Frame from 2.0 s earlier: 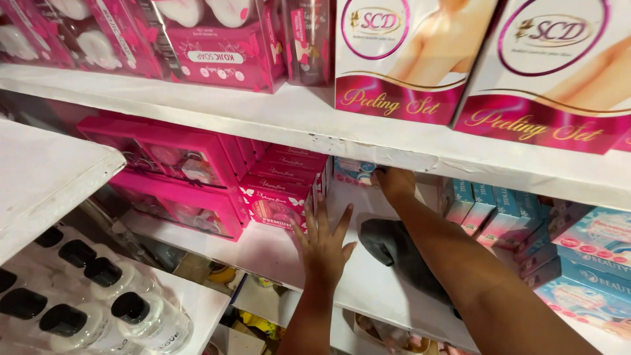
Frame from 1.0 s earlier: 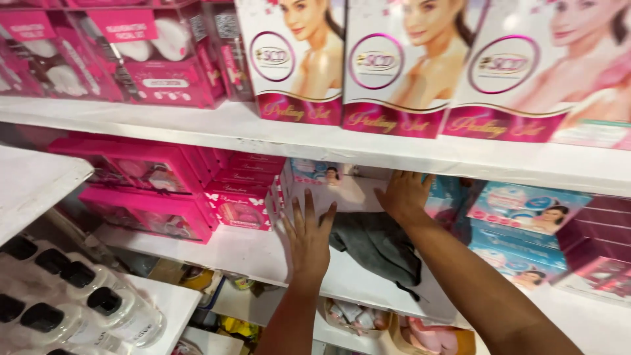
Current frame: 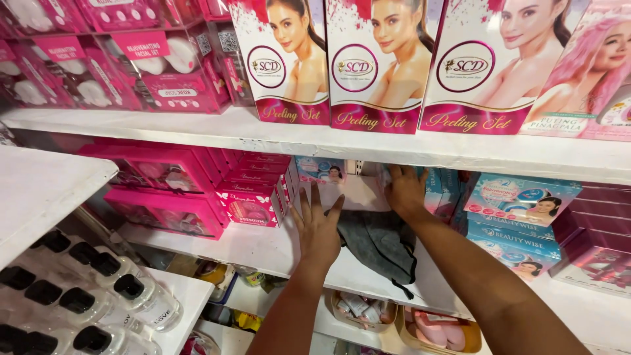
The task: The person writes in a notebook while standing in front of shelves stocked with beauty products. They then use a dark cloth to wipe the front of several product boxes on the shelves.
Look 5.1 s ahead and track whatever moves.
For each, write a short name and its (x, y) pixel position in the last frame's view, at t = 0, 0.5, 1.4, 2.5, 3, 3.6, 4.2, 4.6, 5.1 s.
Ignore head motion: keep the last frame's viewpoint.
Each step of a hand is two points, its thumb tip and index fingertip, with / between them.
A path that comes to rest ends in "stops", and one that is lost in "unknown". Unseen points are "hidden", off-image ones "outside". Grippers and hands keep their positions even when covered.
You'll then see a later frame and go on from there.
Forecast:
dark grey cloth with yellow lining: (379, 245) (379, 245) (331, 232) (260, 231) (283, 214) (281, 232) (309, 251) (274, 242) (251, 253)
blue and pink Beauty Wise box: (392, 184) (332, 183) (205, 245) (149, 276) (179, 223) (179, 229) (191, 248) (179, 247) (184, 264)
left hand: (329, 228)/(342, 198) (328, 207)/(293, 182) (195, 251)/(200, 236) (168, 265)/(170, 242) (154, 257)/(195, 226) (224, 241)/(188, 231) (202, 264)/(184, 242) (204, 253)/(167, 240) (223, 265)/(178, 235)
right hand: (388, 184)/(390, 161) (355, 172)/(351, 152) (314, 203)/(312, 184) (218, 177)/(218, 156) (242, 170)/(227, 155) (252, 184)/(262, 160) (250, 190)/(242, 187) (254, 211)/(250, 178) (213, 219)/(215, 202)

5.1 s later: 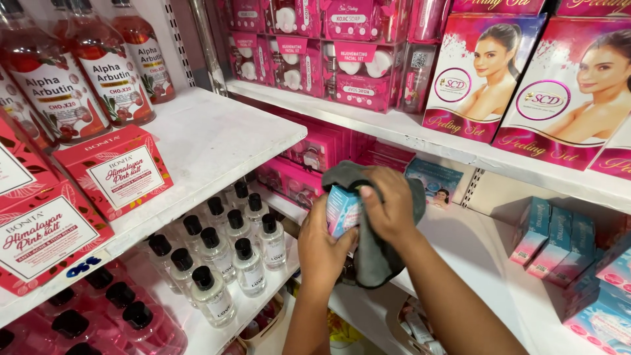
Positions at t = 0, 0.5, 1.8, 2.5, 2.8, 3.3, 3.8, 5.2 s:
dark grey cloth with yellow lining: (375, 227) (382, 221) (394, 275) (460, 242) (486, 281) (485, 276) (485, 276) (548, 265)
blue and pink Beauty Wise box: (343, 210) (350, 209) (364, 196) (383, 206) (407, 206) (437, 207) (436, 192) (439, 190)
blue and pink Beauty Wise box: (530, 232) (530, 232) (530, 232) (530, 232) (530, 232) (530, 232) (530, 232) (563, 231)
left hand: (349, 229)/(328, 193) (359, 228)/(331, 190) (351, 207)/(316, 201) (372, 216)/(342, 198) (395, 220)/(368, 197) (424, 227)/(398, 201) (412, 250)/(400, 220) (492, 245)/(520, 225)
right hand: (362, 188)/(362, 177) (372, 193)/(375, 174) (396, 216)/(385, 212) (472, 196)/(477, 196) (455, 255)/(475, 251) (446, 227)/(445, 199) (441, 210)/(464, 190) (562, 270)/(581, 250)

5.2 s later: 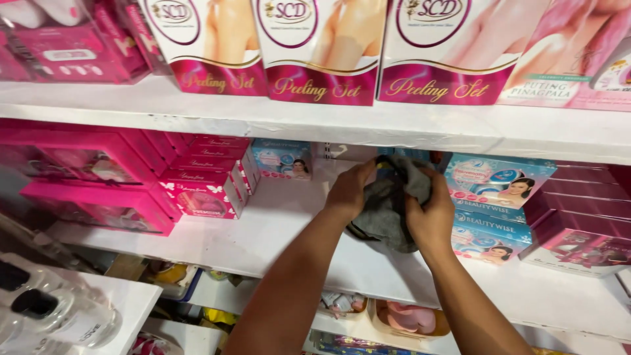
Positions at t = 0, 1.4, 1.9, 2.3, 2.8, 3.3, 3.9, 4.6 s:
dark grey cloth with yellow lining: (386, 205) (212, 187) (241, 191) (231, 262) (111, 241) (122, 282) (174, 216) (150, 232)
blue and pink Beauty Wise box: (394, 163) (204, 217) (181, 225) (154, 236) (120, 255) (136, 273) (111, 279) (135, 217)
left hand: (355, 190)/(373, 161) (207, 213)/(193, 192) (184, 224)/(170, 199) (124, 220)/(102, 202) (147, 248)/(130, 217) (158, 269)/(169, 234) (136, 292)/(134, 245) (150, 233)/(114, 212)
right hand: (409, 196)/(418, 171) (244, 198)/(240, 169) (252, 181)/(268, 148) (234, 218)/(230, 197) (163, 262)/(158, 218) (157, 237)/(151, 194) (202, 189)/(223, 152) (193, 228)/(221, 176)

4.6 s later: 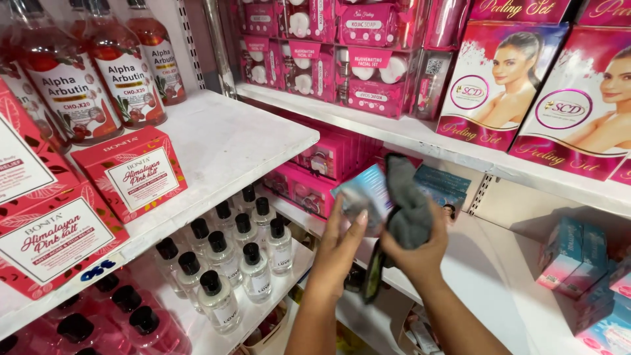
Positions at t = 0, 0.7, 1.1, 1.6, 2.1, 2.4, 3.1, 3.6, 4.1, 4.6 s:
dark grey cloth with yellow lining: (402, 212) (362, 227) (381, 224) (413, 207) (419, 231) (402, 249) (435, 233) (510, 241) (509, 282) (509, 282)
blue and pink Beauty Wise box: (363, 200) (344, 234) (360, 234) (365, 204) (390, 208) (389, 205) (418, 229) (413, 244) (438, 232) (444, 206)
left hand: (363, 215)/(331, 193) (348, 229)/(349, 217) (358, 226)/(361, 219) (344, 217)/(347, 204) (370, 220)/(375, 206) (374, 223)/(369, 207) (393, 253)/(392, 231) (393, 262)/(394, 243) (413, 253)/(414, 235) (427, 259)/(420, 222)
right hand: (390, 224)/(428, 194) (356, 227)/(367, 192) (377, 203)/(394, 179) (408, 196)/(426, 184) (418, 199)/(427, 186) (407, 223)/(415, 210) (430, 209)/(437, 198) (501, 216)/(521, 205) (441, 250)/(436, 223) (447, 223)/(472, 204)

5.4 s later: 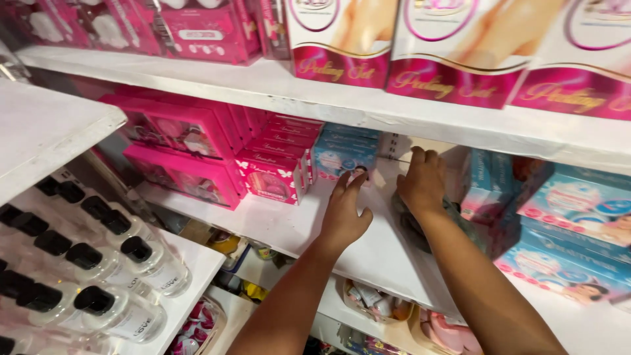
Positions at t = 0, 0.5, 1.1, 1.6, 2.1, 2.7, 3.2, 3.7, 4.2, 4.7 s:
dark grey cloth with yellow lining: (434, 225) (434, 225) (434, 225) (434, 225) (417, 213) (218, 287) (117, 333) (194, 239) (244, 213) (184, 256)
blue and pink Beauty Wise box: (478, 185) (478, 185) (417, 156) (308, 210) (247, 228) (213, 225) (178, 228) (102, 245) (73, 258) (124, 194)
left hand: (366, 210)/(365, 171) (430, 207)/(436, 166) (391, 193)/(387, 153) (301, 202)/(290, 180) (255, 205)/(241, 197) (207, 190)/(223, 179) (199, 207)/(187, 182) (183, 203)/(169, 182) (196, 208)/(175, 186) (142, 216)/(154, 199)
right hand: (399, 175)/(413, 145) (444, 181)/(461, 155) (439, 152)/(427, 135) (353, 164)/(351, 134) (415, 225)/(388, 191) (256, 256)/(225, 188) (203, 263)/(184, 184) (238, 204)/(237, 151) (263, 161)/(261, 130) (233, 219)/(251, 161)

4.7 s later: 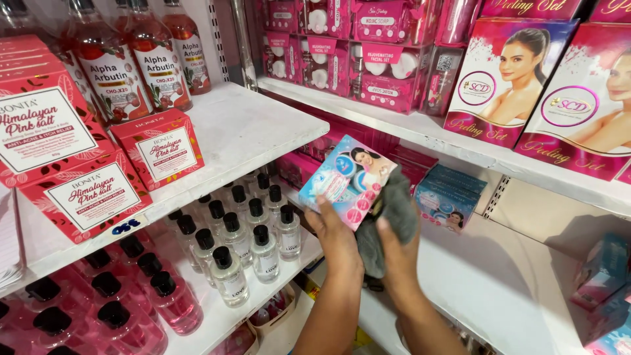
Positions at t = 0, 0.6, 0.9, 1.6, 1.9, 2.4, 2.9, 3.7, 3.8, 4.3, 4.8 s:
dark grey cloth with yellow lining: (387, 222) (412, 226) (387, 228) (362, 200) (388, 217) (404, 221) (424, 256) (391, 256) (392, 257) (449, 250) (526, 258)
blue and pink Beauty Wise box: (347, 182) (354, 193) (340, 187) (329, 203) (336, 208) (350, 205) (387, 207) (353, 182) (351, 180) (393, 213) (428, 235)
left hand: (313, 202)/(314, 195) (345, 209)/(313, 188) (326, 208)/(305, 205) (348, 216)/(319, 194) (335, 218)/(305, 204) (336, 208)/(310, 206) (361, 203)/(357, 198) (327, 197)/(325, 209) (330, 197)/(323, 210) (384, 223)/(349, 208) (419, 239)/(401, 212)
right hand: (378, 221)/(397, 188) (409, 182)/(404, 171) (380, 207)/(392, 182) (345, 217)/(359, 164) (370, 219)/(373, 176) (387, 218)/(403, 181) (413, 206)/(392, 199) (381, 222)/(375, 205) (374, 228)/(383, 201) (448, 224)/(460, 201) (496, 262)/(534, 234)

